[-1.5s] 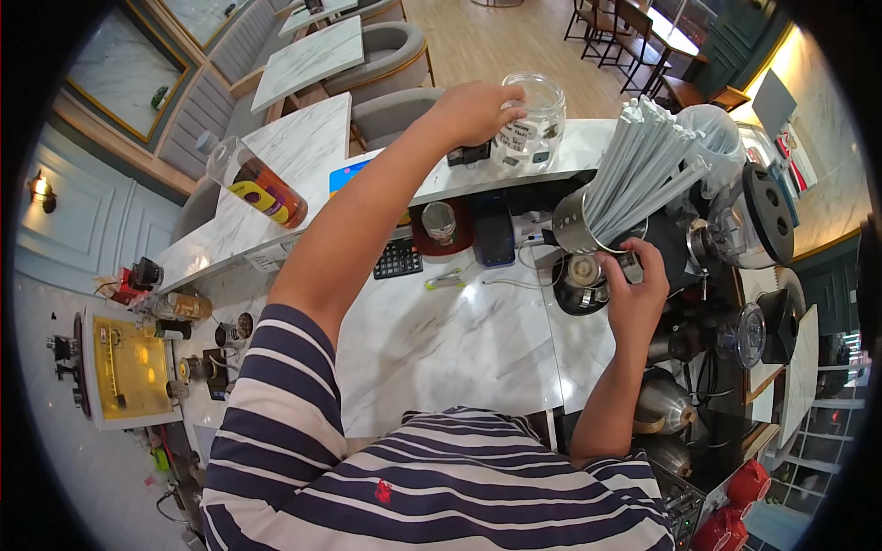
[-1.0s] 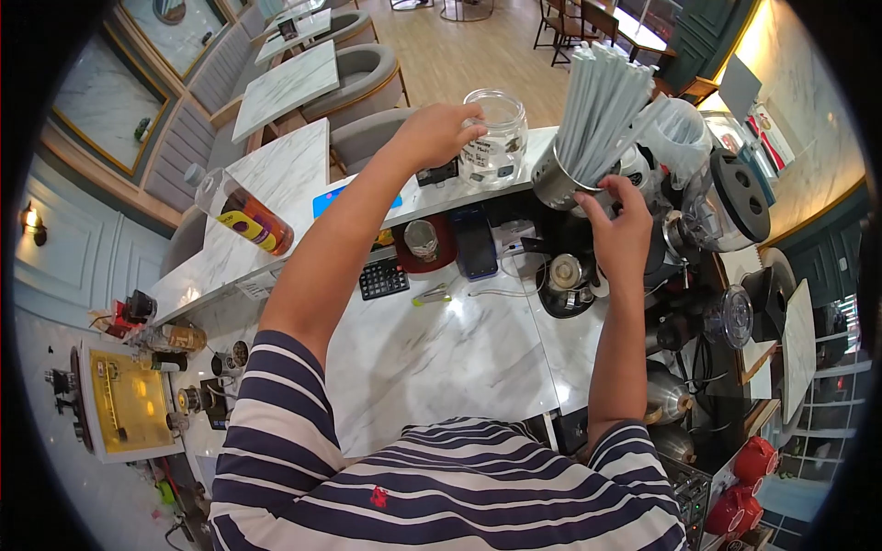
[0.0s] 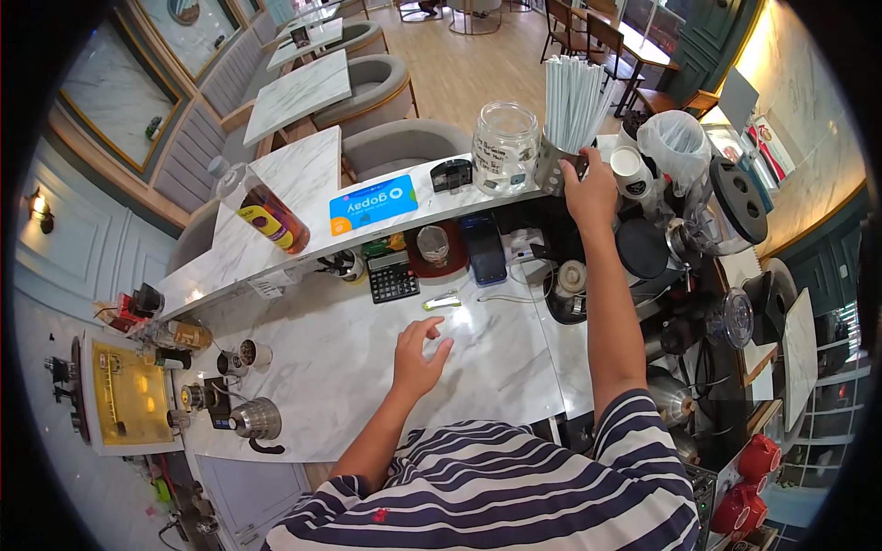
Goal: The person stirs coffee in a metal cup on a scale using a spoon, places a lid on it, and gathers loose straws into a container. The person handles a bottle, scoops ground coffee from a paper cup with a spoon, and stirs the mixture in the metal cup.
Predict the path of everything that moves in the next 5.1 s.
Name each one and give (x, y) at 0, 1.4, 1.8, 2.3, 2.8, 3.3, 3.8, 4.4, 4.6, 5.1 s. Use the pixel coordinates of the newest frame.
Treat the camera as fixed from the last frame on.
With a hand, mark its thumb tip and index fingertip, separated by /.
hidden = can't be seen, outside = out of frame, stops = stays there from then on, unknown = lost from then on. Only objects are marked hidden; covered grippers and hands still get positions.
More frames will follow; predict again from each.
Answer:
syrup bottle with yellow label: (263, 211) (263, 211) (263, 211) (263, 211) (263, 211) (263, 211) (263, 211) (263, 211) (261, 209) (279, 279)
right hand: (565, 162)/(583, 150) (569, 164)/(585, 146) (566, 160)/(579, 145) (572, 145)/(584, 133) (566, 149)/(581, 138) (567, 151)/(583, 128) (475, 306)/(493, 281) (226, 231)/(225, 178) (214, 208)/(208, 159) (234, 293)/(226, 262)

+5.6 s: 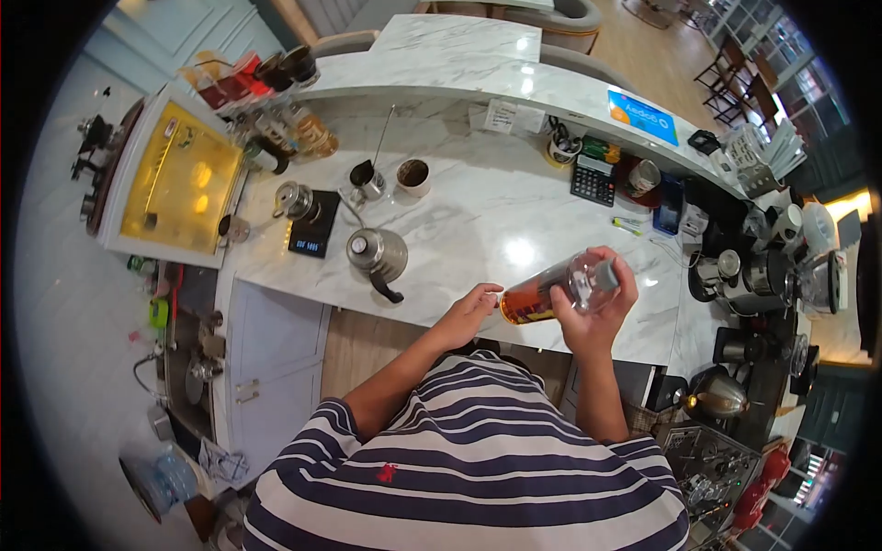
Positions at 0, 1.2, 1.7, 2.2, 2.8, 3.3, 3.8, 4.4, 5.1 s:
syrup bottle with yellow label: (554, 292) (347, 335) (284, 273) (255, 212) (267, 162) (270, 154) stops
left hand: (492, 296)/(501, 292) (301, 341)/(317, 334) (255, 287)/(267, 282) (235, 230)/(247, 225) (253, 223)/(261, 218) (255, 223)/(263, 215) (253, 225)/(262, 217) (254, 225)/(265, 225) (260, 235)/(271, 234)
right hand: (551, 290)/(613, 256) (278, 357)/(273, 330) (216, 298)/(213, 240) (190, 223)/(189, 172) (238, 161)/(238, 130) (246, 154)/(244, 127) (253, 149)/(246, 118) (269, 212)/(271, 175) (274, 207)/(274, 177)

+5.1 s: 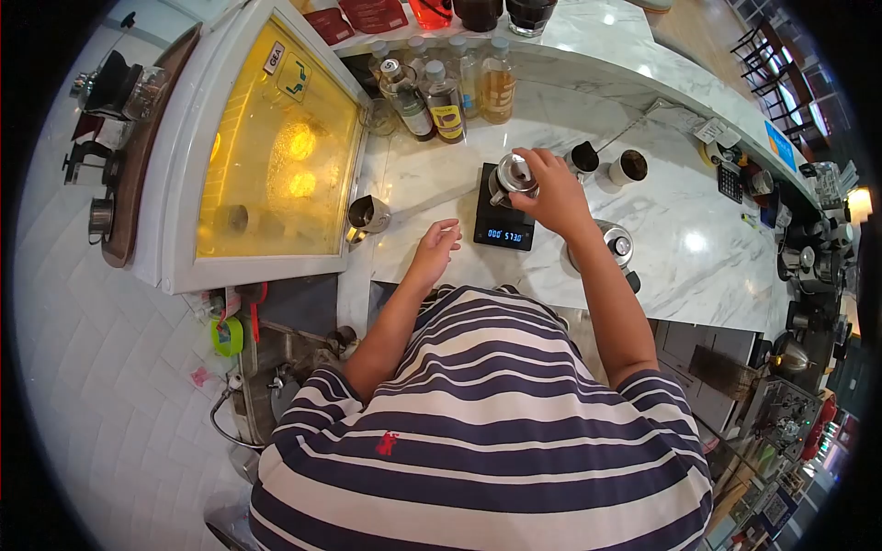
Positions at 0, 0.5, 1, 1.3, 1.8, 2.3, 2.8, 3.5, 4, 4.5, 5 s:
round metal lid: (518, 171) (546, 268) stops
long metal bar spoon: (624, 129) (624, 129) (624, 129) (624, 129) (628, 127) (653, 165) (600, 211) (578, 210) (577, 209) (577, 201) (573, 211)
left hand: (456, 227)/(459, 223) (469, 247)/(466, 240) (477, 260)/(473, 252) (479, 257)/(472, 246) (477, 227)/(460, 209) (492, 212)/(478, 196) (492, 204)/(488, 199) (494, 198)/(496, 203) (497, 195)/(496, 203) (498, 192)/(495, 210) (499, 192)/(496, 212)
right hand: (519, 195)/(519, 153) (543, 289)/(552, 257) (546, 295)/(548, 270) (560, 275)/(568, 245) (602, 131)/(615, 138) (644, 158)/(634, 157) (582, 202)/(573, 196) (556, 202)/(552, 194) (559, 200)/(553, 195) (559, 200)/(556, 192) (556, 207)/(553, 199)

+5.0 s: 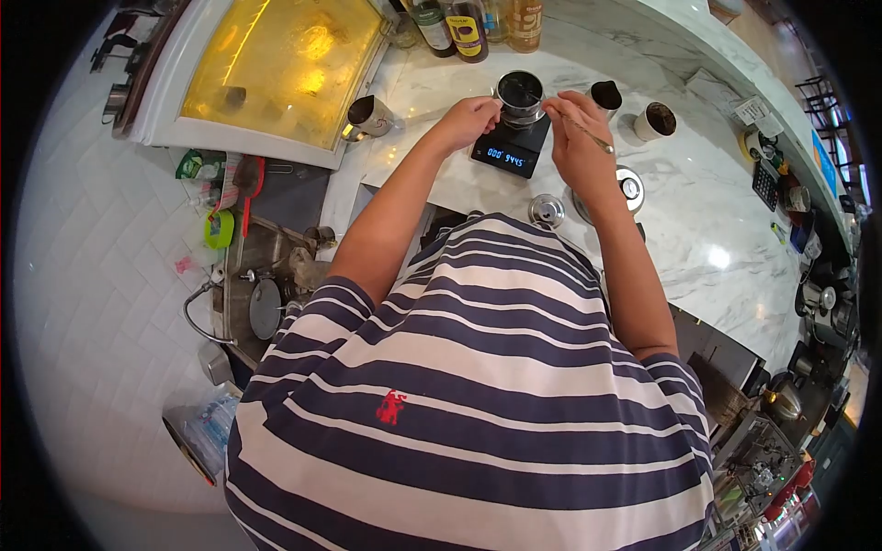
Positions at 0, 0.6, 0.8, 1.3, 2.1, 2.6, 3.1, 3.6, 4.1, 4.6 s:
long metal bar spoon: (571, 120) (571, 113) (569, 123) (549, 120) (519, 119) (524, 108) (529, 109) (532, 114) stops
right hand: (552, 112)/(549, 103) (549, 107)/(548, 98) (551, 117)/(548, 107) (532, 111)/(531, 102) (516, 109)/(516, 100) (530, 108)/(526, 101) (535, 115)/(531, 106) (536, 117)/(533, 108) (541, 119)/(537, 108) (536, 113)/(532, 104)

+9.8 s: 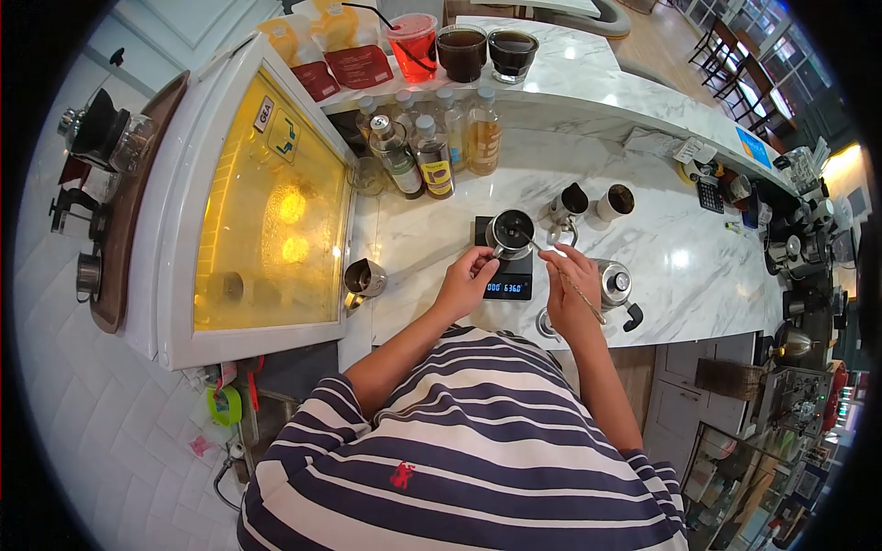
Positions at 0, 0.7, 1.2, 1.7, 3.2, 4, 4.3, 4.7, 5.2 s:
long metal bar spoon: (564, 275) (564, 275) (566, 267) (567, 267) (573, 263) (576, 256) (583, 247) stops
right hand: (552, 264)/(548, 257) (549, 265)/(545, 258) (553, 259)/(547, 253) (557, 263)/(552, 256) (561, 255)/(554, 249) (560, 251)/(552, 246) (565, 245)/(557, 240) stops

